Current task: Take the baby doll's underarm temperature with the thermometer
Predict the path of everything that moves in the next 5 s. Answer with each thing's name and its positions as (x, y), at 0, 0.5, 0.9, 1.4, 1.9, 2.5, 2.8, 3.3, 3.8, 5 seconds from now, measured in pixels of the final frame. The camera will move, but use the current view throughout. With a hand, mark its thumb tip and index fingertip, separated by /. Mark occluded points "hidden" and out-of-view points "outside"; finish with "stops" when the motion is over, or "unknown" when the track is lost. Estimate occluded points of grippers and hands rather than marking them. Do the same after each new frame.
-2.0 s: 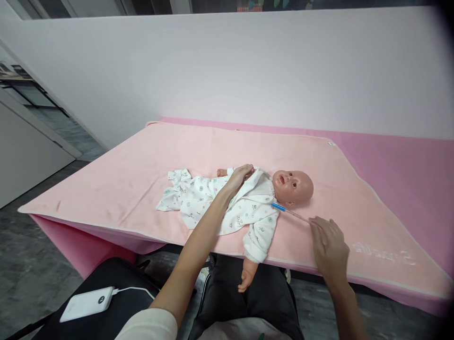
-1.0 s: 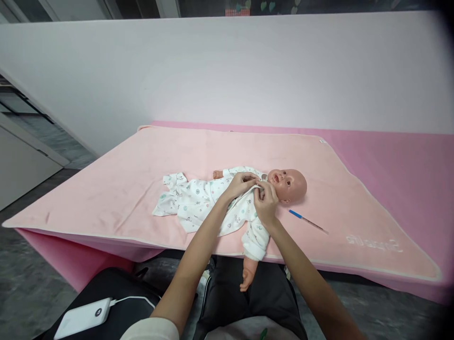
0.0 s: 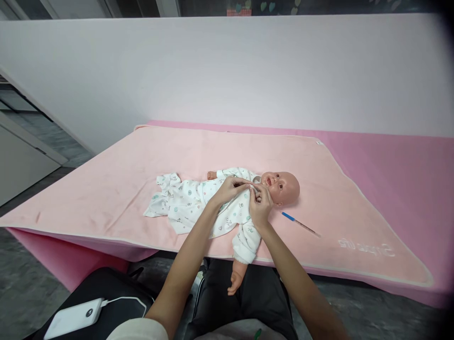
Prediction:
left hand: (251, 186)/(255, 184) (250, 183)/(251, 187) (250, 184)/(251, 184) (250, 185)/(250, 179) (249, 184)/(249, 179) (249, 186)/(250, 181) (249, 185)/(249, 181) (251, 196)/(252, 182) (227, 204)/(230, 197) (233, 206)/(235, 197)
right hand: (253, 189)/(253, 185) (252, 189)/(250, 186) (251, 190)/(250, 185) (252, 192)/(254, 185) (253, 191)/(250, 185) (252, 191)/(249, 187) (250, 190)/(248, 186) (252, 191)/(252, 186) (258, 191)/(255, 186) (242, 200)/(238, 197)

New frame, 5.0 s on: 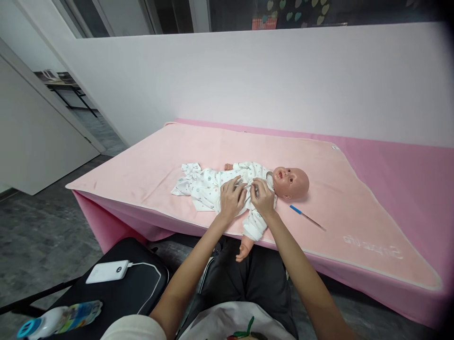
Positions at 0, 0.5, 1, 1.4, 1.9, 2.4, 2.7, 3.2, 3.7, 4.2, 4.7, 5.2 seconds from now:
left hand: (245, 191)/(248, 184) (249, 188)/(250, 184) (248, 189)/(250, 184) (247, 189)/(249, 185) (245, 189)/(249, 186) (246, 190)/(248, 190) (247, 190)/(248, 189) (243, 188)/(244, 186) (242, 190)/(245, 186) (229, 193)/(234, 186) (231, 195)/(237, 186) (234, 193)/(238, 184)
right hand: (254, 187)/(250, 185) (255, 186)/(250, 185) (255, 187)/(250, 185) (254, 187)/(250, 185) (255, 187)/(250, 186) (255, 187)/(250, 186) (254, 188)/(250, 186) (248, 190)/(246, 185) (251, 189)/(248, 187) (255, 188)/(251, 184) (249, 193)/(243, 187) (244, 194)/(238, 185)

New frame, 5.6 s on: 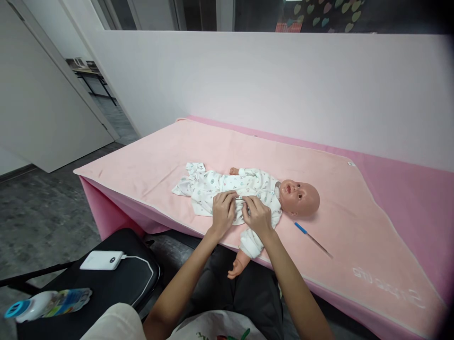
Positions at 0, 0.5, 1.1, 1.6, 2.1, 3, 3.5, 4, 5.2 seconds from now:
glass thermometer with blue end: (313, 239) (313, 239) (313, 239) (313, 239) (313, 239) (313, 239) (313, 239) (313, 239) (287, 217)
left hand: (233, 201)/(239, 198) (240, 203)/(242, 197) (241, 202)/(243, 197) (239, 202)/(243, 200) (236, 203)/(234, 205) (238, 203)/(240, 200) (234, 201)/(235, 201) (242, 208)/(248, 204) (230, 201)/(232, 200)
right hand: (246, 205)/(242, 198) (246, 202)/(242, 196) (247, 200)/(244, 197) (246, 200)/(244, 197) (249, 200)/(248, 198) (261, 203)/(255, 198) (260, 200)/(255, 197) (290, 217)/(294, 211) (309, 211)/(316, 238)

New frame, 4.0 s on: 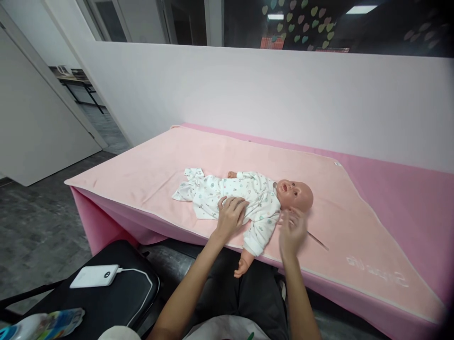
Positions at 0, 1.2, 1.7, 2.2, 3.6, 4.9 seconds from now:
glass thermometer with blue end: (312, 236) (286, 213) (314, 206) (294, 201) (317, 233) (317, 233)
left hand: (243, 208)/(249, 204) (231, 202)/(234, 201) (231, 202)/(234, 200) (231, 202)/(234, 200) (270, 193)/(271, 192) (258, 198)/(260, 191)
right hand: (288, 213)/(292, 207) (306, 205)/(313, 229) (307, 198)/(314, 223) (303, 188)/(307, 214) (279, 193)/(275, 181) (277, 195)/(274, 188)

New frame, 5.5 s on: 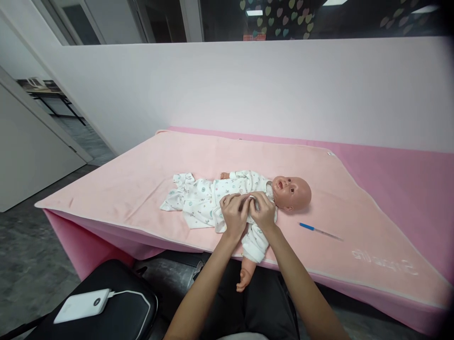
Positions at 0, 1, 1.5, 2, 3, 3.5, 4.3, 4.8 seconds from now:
left hand: (247, 199)/(250, 197) (233, 209)/(235, 200) (233, 209)/(236, 204) (236, 209)/(238, 200) (234, 208)/(237, 206) stops
right hand: (254, 199)/(248, 196) (257, 199)/(254, 196) (243, 207)/(236, 199) (243, 206)/(238, 200) (240, 207)/(238, 205) (238, 208)/(236, 205) (239, 208)/(236, 204) (248, 206)/(248, 195)

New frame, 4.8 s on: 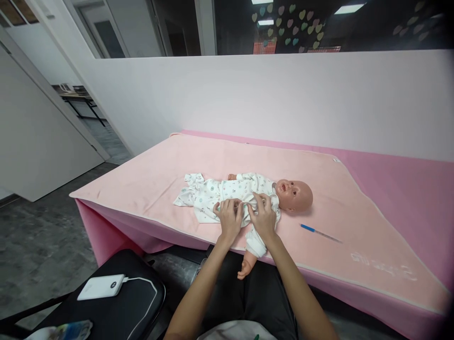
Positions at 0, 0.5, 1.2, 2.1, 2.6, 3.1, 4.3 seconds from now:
glass thermometer with blue end: (320, 233) (323, 233) (263, 179) hidden hidden hidden hidden
left hand: (239, 203)/(241, 204) (255, 194)/(257, 194) (257, 170)/(254, 170) (221, 195)/(230, 196) (250, 178)/(246, 178) (249, 177)/(241, 183) (241, 177)/(238, 170)
right hand: (252, 205)/(253, 196) (330, 238)/(331, 236) (270, 179)/(269, 175) (276, 185)/(271, 189) (296, 180)/(293, 180) (307, 181)/(300, 183) (312, 187)/(309, 189)

